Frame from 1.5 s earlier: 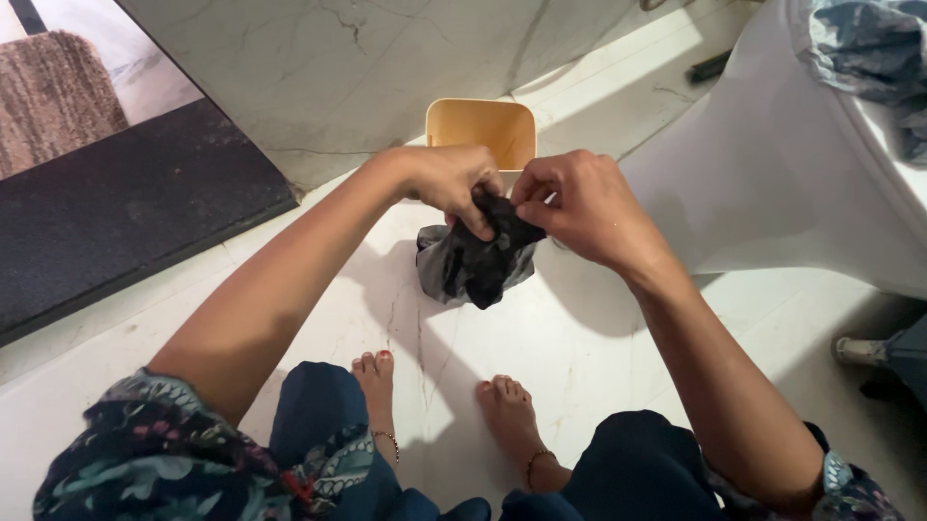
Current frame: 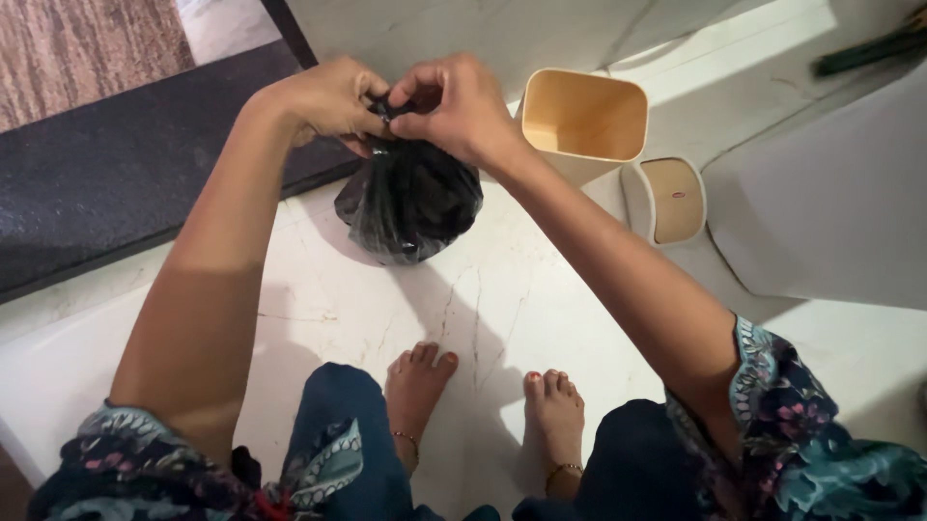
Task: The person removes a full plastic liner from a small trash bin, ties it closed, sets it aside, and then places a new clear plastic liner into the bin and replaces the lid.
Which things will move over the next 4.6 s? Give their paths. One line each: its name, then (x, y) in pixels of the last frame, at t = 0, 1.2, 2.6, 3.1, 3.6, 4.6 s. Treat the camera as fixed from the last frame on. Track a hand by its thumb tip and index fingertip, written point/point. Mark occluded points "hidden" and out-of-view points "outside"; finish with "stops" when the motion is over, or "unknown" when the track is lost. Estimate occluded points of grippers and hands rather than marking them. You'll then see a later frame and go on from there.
full black trash bag: (408, 195) (409, 178) (416, 158) stops
small tan trash bin: (582, 123) (582, 123) (582, 123) (582, 123) (580, 122) (571, 163)
blue and white patterned cloth: outside outside (615, 20) outside hidden hidden
left hand: (391, 132)/(394, 124) (419, 75)/(374, 58) (639, 15)/outside (563, 26)/(559, 28) (508, 125)/(509, 109) (496, 171)/(498, 130)
right hand: (398, 125)/(401, 97) (540, 82)/(558, 34) (619, 79)/outside (545, 378)/(547, 356) (531, 398)/(530, 381) (645, 128)/(623, 172)

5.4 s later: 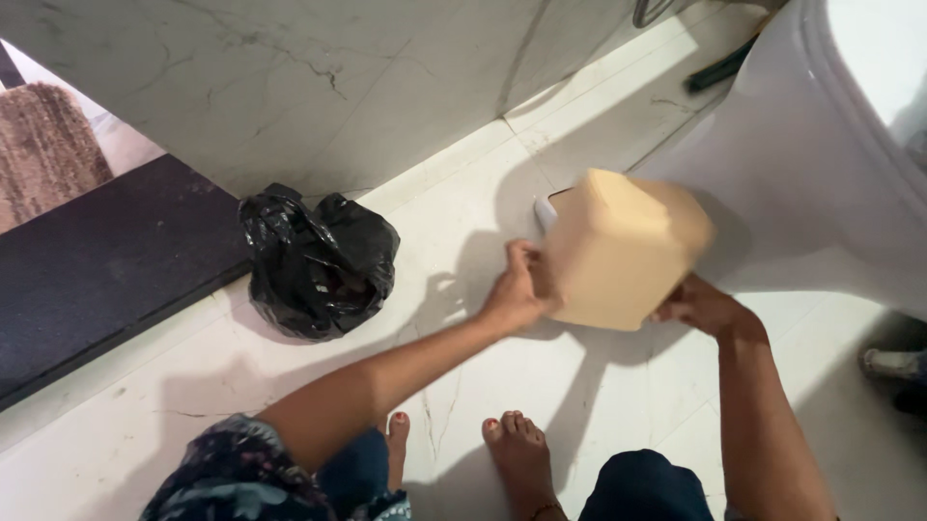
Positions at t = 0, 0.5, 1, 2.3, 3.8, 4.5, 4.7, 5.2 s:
small tan trash bin: (623, 249) (551, 195) (482, 197) (469, 217) stops
clear plastic liner: hidden hidden hidden hidden outside (644, 23) (609, 65) (541, 113)
left hand: (564, 294)/(529, 245) (507, 236)/(484, 215) (425, 208)/(424, 195) (730, 95)/(745, 73) outside (580, 103)/(571, 56) (533, 109)/(496, 109) (465, 69)/(464, 96)
right hand: (655, 322)/(648, 269) (605, 224)/(593, 215) (536, 152)/(527, 202) outside unknown

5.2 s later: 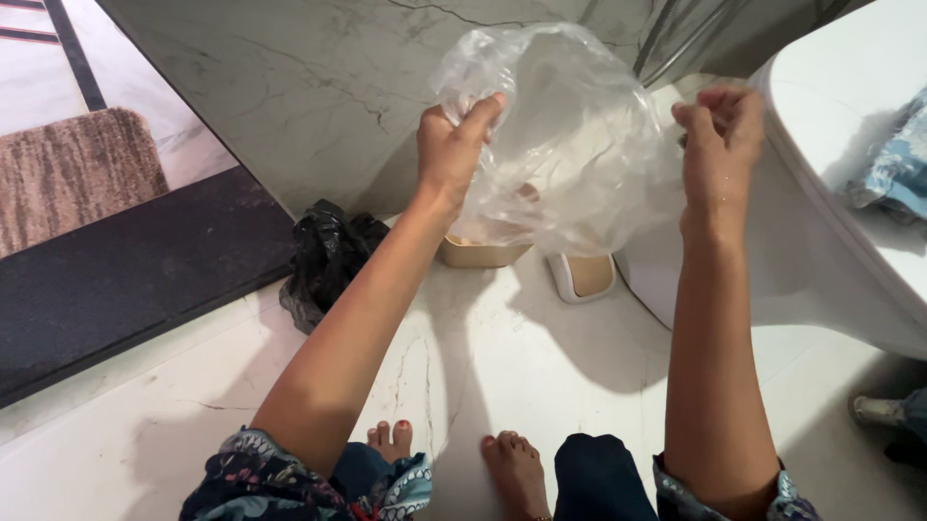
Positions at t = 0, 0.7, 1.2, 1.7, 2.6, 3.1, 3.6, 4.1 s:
clear plastic liner: (558, 137) (540, 167) (554, 171) (551, 182) (535, 202) (528, 200) (526, 194) (525, 205)
left hand: (498, 98)/(495, 120) (475, 107)/(471, 133) (450, 186)/(440, 175) (501, 191)/(504, 154) (435, 252)/(430, 173) (455, 214)/(461, 206) (476, 224)/(474, 220) (474, 233)/(475, 230)
right hand: (689, 106)/(702, 99) (540, 215)/(592, 171) (546, 250)/(602, 154) (525, 272)/(566, 166) (565, 236)/(541, 228) (546, 222)/(507, 207) (539, 227)/(501, 211) (509, 214)/(502, 213)

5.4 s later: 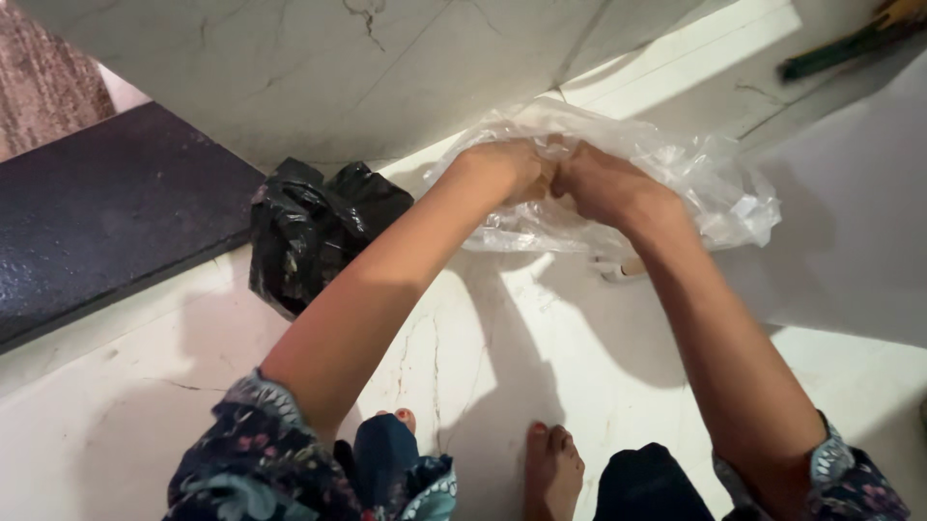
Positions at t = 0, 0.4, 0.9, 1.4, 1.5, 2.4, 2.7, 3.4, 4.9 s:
clear plastic liner: (579, 181) (569, 172) (578, 174) (581, 192) (583, 193) (557, 190) (551, 191) (561, 189) (561, 188)
left hand: (537, 193)/(537, 180) (509, 181)/(507, 169) (510, 187)/(499, 167) (523, 211)/(515, 202) (529, 213)/(521, 200) (532, 209)/(520, 194) (533, 207)/(523, 193) (531, 215)/(539, 189) (489, 236)/(527, 127)
right hand: (562, 182)/(556, 179) (575, 186)/(576, 186) (595, 219)/(584, 210) (624, 217)/(585, 211) (610, 225)/(582, 226) (554, 193)/(560, 187) (543, 189)/(552, 181) (561, 208)/(548, 191) (600, 241)/(597, 140)

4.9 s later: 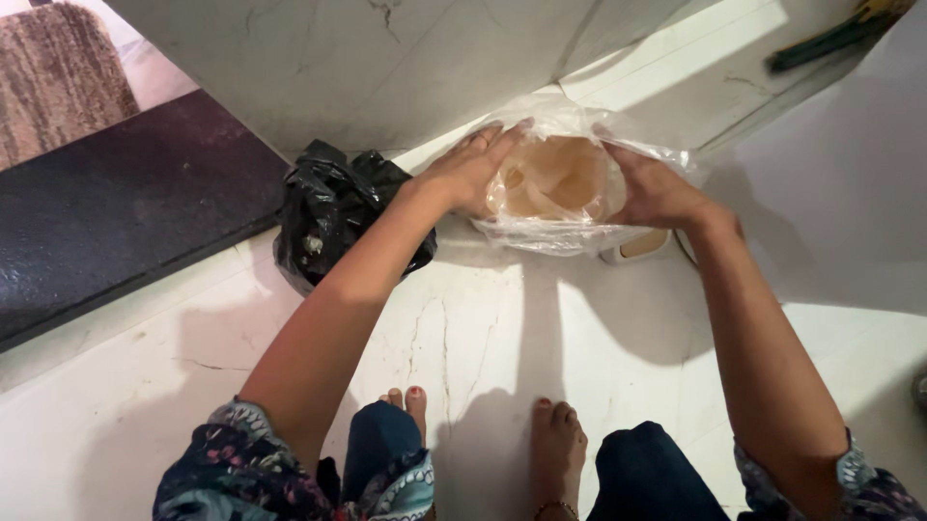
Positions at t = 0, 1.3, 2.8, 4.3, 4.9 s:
small tan trash bin: (550, 179) (550, 179) (550, 179) (550, 179) (536, 192)
clear plastic liner: (558, 177) (548, 187) (534, 203) (536, 190) (533, 210)
left hand: (491, 224)/(525, 120) (462, 207)/(503, 120) (438, 176)/(437, 168) (519, 155)/(512, 119) (472, 147)/(495, 163)
right hand: (595, 227)/(591, 132) (611, 245)/(646, 157) (626, 192)/(621, 164) (520, 249)/(520, 207) (496, 321)/(496, 272)

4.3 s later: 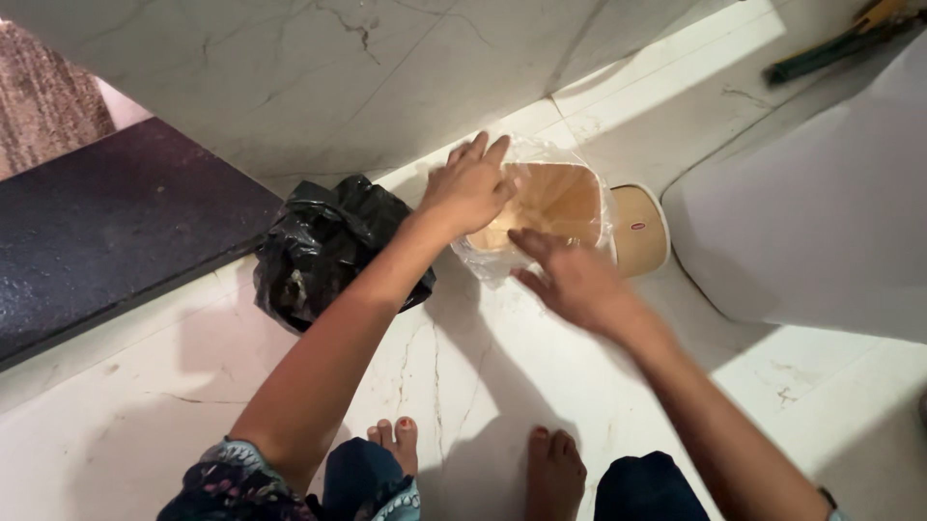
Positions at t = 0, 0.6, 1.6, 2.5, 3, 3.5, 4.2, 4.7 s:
small tan trash bin: (533, 210) (531, 216) (532, 195) (532, 202) (549, 194) (537, 193) (540, 183) (549, 171)
clear plastic liner: (532, 213) (529, 228) (523, 210) (523, 214) (541, 207) (523, 204) (523, 198) (540, 185)
left hand: (512, 177)/(505, 139) (464, 163)/(489, 178) (536, 246)/(574, 148) (537, 256)/(581, 170) (559, 250)/(599, 154) (477, 140)/(477, 144) (462, 176)/(459, 196) (470, 207)/(470, 231)
right hand: (515, 279)/(514, 232) (492, 344)/(491, 294) (602, 217)/(606, 216) (597, 106)/(554, 138) (612, 132)/(596, 107) (550, 260)/(517, 140) (547, 233)/(519, 135) (598, 234)/(610, 127)

